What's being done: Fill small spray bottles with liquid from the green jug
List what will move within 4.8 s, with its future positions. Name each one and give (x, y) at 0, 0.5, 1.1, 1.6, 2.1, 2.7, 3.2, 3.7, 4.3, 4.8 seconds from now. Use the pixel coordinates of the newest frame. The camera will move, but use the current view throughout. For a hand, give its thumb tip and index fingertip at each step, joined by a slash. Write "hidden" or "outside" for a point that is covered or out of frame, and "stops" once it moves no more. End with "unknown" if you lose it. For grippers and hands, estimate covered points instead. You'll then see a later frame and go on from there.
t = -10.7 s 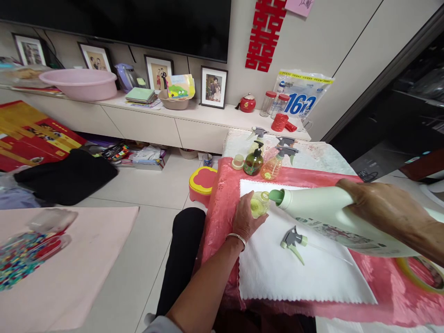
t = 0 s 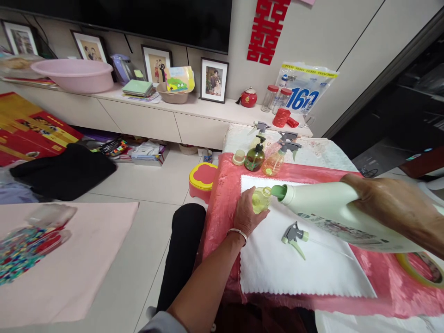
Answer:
large pale green jug: (339, 214) (345, 189) (324, 182) (330, 189) stops
small yellow-green bottle: (261, 200) (259, 199) (257, 199) (258, 196) (257, 198) (266, 223) (267, 230) stops
grey and green trigger spray head: (294, 235) (294, 235) (294, 235) (294, 235) (294, 235) (318, 226) (391, 213) (333, 210) (292, 218) (286, 220)
left hand: (267, 211)/(255, 187) (266, 210)/(252, 189) (264, 210)/(251, 189) (266, 206)/(252, 189) (263, 211)/(252, 191) (273, 236)/(260, 207) (276, 244)/(260, 212) stops
right hand: (360, 205)/(354, 197) (364, 181)/(356, 173) (334, 189)/(332, 184) (336, 208)/(339, 197) (304, 244)/(298, 231) (328, 236)/(324, 224) (390, 216)/(365, 190) (343, 212)/(325, 193) (293, 226)/(285, 214) (290, 226)/(281, 219)

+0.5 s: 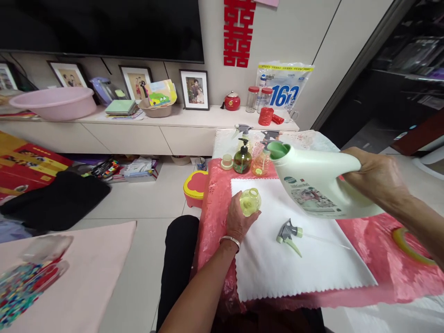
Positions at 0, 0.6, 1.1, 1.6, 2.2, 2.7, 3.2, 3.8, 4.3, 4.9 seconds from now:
large pale green jug: (321, 183) (306, 177) (314, 183) stops
small yellow-green bottle: (250, 202) (248, 201) (248, 199) (248, 201) (258, 225) (261, 232) stops
grey and green trigger spray head: (289, 233) (289, 233) (289, 233) (289, 233) (307, 221) (363, 202) (309, 207) (278, 218) (273, 221) (275, 220)
left hand: (258, 211)/(242, 192) (256, 212)/(241, 192) (256, 208)/(242, 192) (255, 214)/(242, 194) (266, 238)/(251, 210) (270, 245)/(252, 215) stops
right hand: (343, 171)/(337, 163) (321, 181)/(319, 176) (325, 199)/(328, 188) (300, 240)/(292, 228) (318, 230)/(313, 218) (362, 206)/(340, 181) (318, 208)/(302, 190) (280, 226)/(272, 215) (277, 227)/(268, 220) (278, 224)/(272, 214)

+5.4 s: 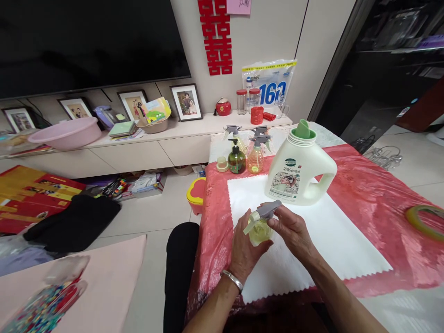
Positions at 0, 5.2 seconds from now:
left hand: (271, 239)/(252, 210) (271, 227)/(261, 211)

